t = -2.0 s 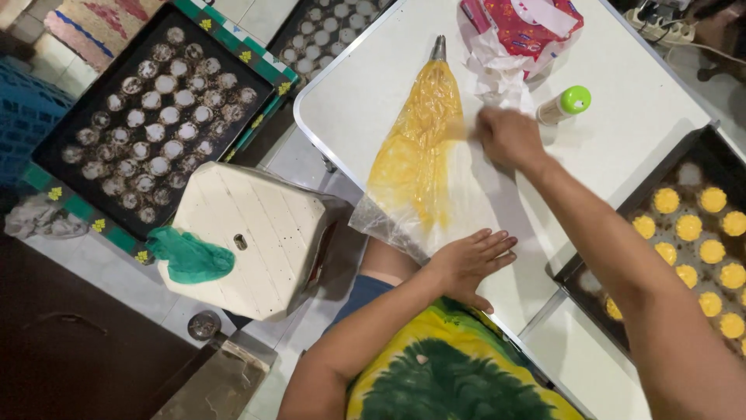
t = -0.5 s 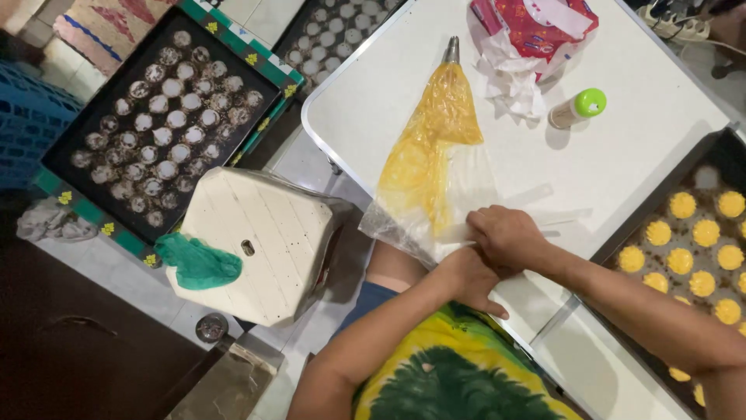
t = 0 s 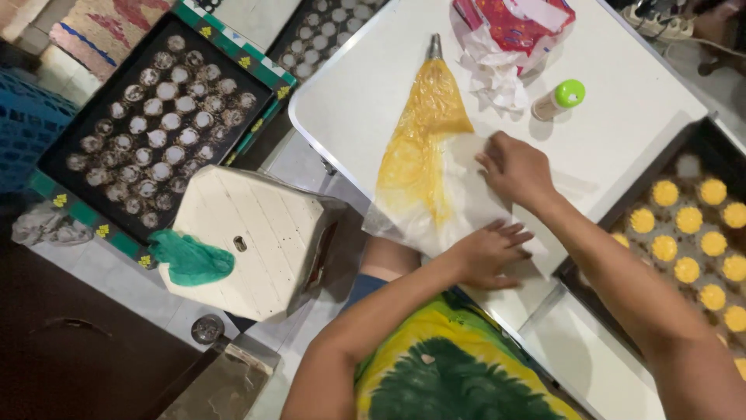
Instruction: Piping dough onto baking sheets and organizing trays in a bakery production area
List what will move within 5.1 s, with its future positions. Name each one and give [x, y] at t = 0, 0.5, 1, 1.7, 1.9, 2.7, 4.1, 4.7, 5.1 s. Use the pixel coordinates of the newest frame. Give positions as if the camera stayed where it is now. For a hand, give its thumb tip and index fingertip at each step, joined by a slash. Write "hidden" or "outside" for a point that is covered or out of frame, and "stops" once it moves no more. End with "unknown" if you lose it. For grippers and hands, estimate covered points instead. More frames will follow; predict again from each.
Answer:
clear piping bag with yellow dough: [428, 161] [435, 153] [436, 151] [436, 152] [437, 153] [436, 153] [457, 154] stops
translucent white spatula: [513, 167] [510, 222] [496, 146] [510, 211] [510, 159] [521, 121] [476, 200] [472, 165] [485, 216]
left hand: [523, 287]/[531, 256] [488, 296]/[515, 260] [493, 311]/[517, 265] [499, 312]/[507, 271] [488, 312]/[519, 265] [490, 311]/[515, 265] [474, 322]/[507, 278] [468, 317]/[504, 273] [471, 314]/[494, 276]
right hand: [480, 158]/[492, 152] [484, 230]/[480, 215] [457, 149]/[465, 148] [476, 223]/[480, 216] [482, 163]/[486, 159] [477, 120]/[487, 119] [440, 209]/[442, 203] [433, 170]/[440, 168] [449, 231]/[457, 227]

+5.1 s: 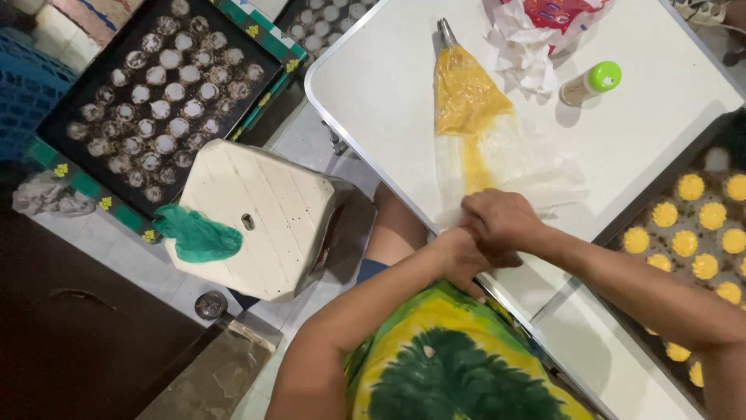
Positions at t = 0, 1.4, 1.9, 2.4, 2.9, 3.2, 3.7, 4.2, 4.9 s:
clear piping bag with yellow dough: [480, 139] [478, 149] [482, 154] [473, 150] [466, 139] [470, 140] stops
translucent white spatula: [504, 207] [521, 149] [539, 190] [543, 170] [521, 133] [522, 204] [530, 169] [540, 130] [552, 178]
right hand: [465, 220]/[473, 216] [483, 149]/[489, 145] [503, 192]/[508, 190] [512, 165]/[523, 157] [486, 134]/[491, 131] [485, 210]/[493, 207] [497, 177]/[504, 172] [507, 132]/[516, 132] [516, 185]/[526, 177]

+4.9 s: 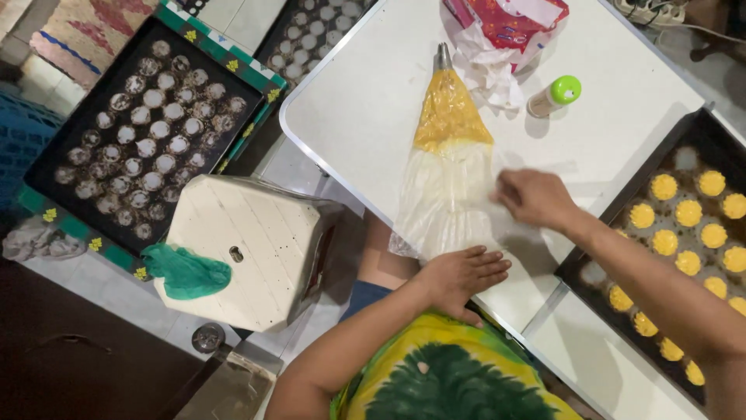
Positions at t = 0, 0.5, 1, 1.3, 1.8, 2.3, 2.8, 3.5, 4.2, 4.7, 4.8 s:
clear piping bag with yellow dough: [449, 163] [445, 164] [458, 178] [453, 185] [454, 186] [463, 179] [459, 184] [468, 183] [461, 185] [440, 180] [436, 185]
translucent white spatula: [530, 190] [525, 148] [484, 214] [483, 147] [484, 155] [480, 211] [494, 175] [500, 237] [508, 175] [523, 208] [520, 194]
left hand: [481, 331]/[508, 274] [495, 331]/[509, 277] [471, 306]/[481, 269] [473, 314]/[482, 268] [476, 321]/[484, 269] [479, 319]/[483, 271] [475, 322]/[479, 274] [477, 322]/[478, 276] [475, 320]/[474, 276] [496, 282]/[505, 256] [490, 287]/[501, 263]
right hand: [497, 200]/[506, 191] [491, 151]/[501, 144] [445, 218]/[443, 205] [434, 143]/[445, 139] [437, 153]/[447, 149] [447, 205]/[457, 201] [457, 169]/[466, 166] [463, 226]/[472, 220] [463, 156]/[474, 155] [475, 207]/[483, 201] [482, 187]/[491, 185]

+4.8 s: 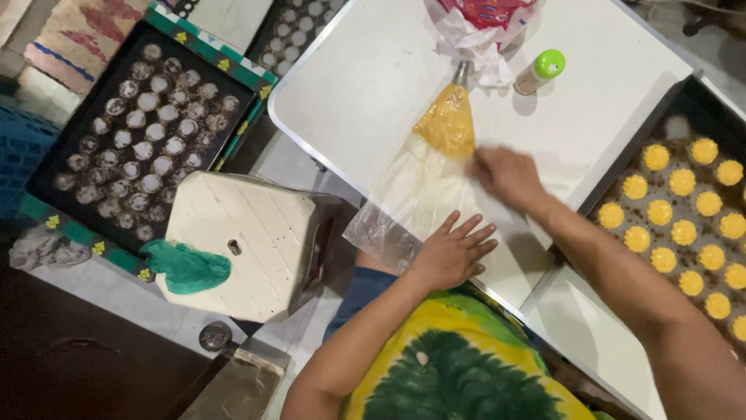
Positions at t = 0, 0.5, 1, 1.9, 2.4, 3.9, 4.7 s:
clear piping bag with yellow dough: [428, 170] [429, 172] [426, 170] [422, 168] [448, 181] outside outside
translucent white spatula: [507, 169] [516, 154] [512, 153] [491, 152] [517, 165] [492, 142] [492, 142]
left hand: [486, 268]/[496, 244] [487, 270]/[496, 244] [485, 270]/[495, 243] [489, 271]/[498, 240] [475, 114]/[428, 98] outside outside
right hand: [473, 169]/[482, 167] [480, 158]/[490, 153] [466, 160]/[475, 153] [461, 146]/[470, 145] [507, 153]/[519, 133] outside outside

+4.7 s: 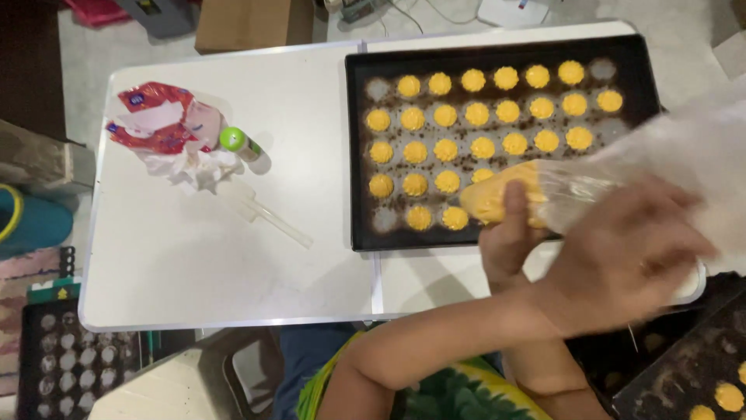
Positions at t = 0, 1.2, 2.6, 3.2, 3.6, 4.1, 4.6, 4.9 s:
clear piping bag with yellow dough: [589, 183] [570, 250] [374, 52] [353, 64] [362, 67] [366, 71] stops
left hand: [695, 251]/[705, 253] [578, 323]/[576, 323] [277, 265]/[270, 256] [271, 256]/[267, 250] stops
right hand: [517, 187]/[558, 181] [606, 229]/[567, 227] [353, 54]/[356, 53] [336, 71]/[340, 76] [346, 73]/[351, 82] [351, 75]/[363, 84] [352, 77]/[363, 83] [356, 74]/[369, 81]

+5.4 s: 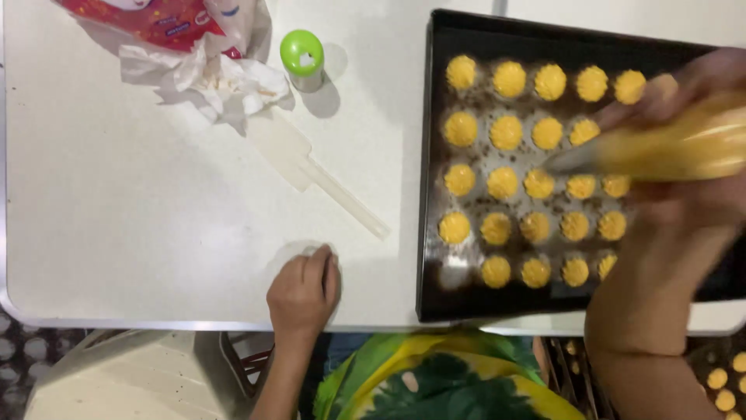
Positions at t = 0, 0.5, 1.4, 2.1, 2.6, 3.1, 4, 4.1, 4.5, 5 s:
clear piping bag with yellow dough: [694, 140] [605, 260] [603, 263] outside outside outside outside outside outside outside
black baking tray with piped cookies: [594, 175] [594, 175] [594, 175] [597, 187] [563, 186] [574, 191] [557, 188] [555, 187] [561, 185] [563, 186]
left hand: [330, 255]/[326, 248] [332, 254]/[325, 250] [332, 253]/[327, 251] [426, 257]/[421, 218] [374, 229]/[363, 200] [368, 250]/[357, 231] [321, 245]/[329, 237] [319, 245]/[327, 236] [329, 242]/[329, 236] [331, 244]/[331, 237]
right hand: outside/[711, 94] [556, 263]/[522, 285] [545, 253]/[512, 283] outside outside outside outside outside outside outside

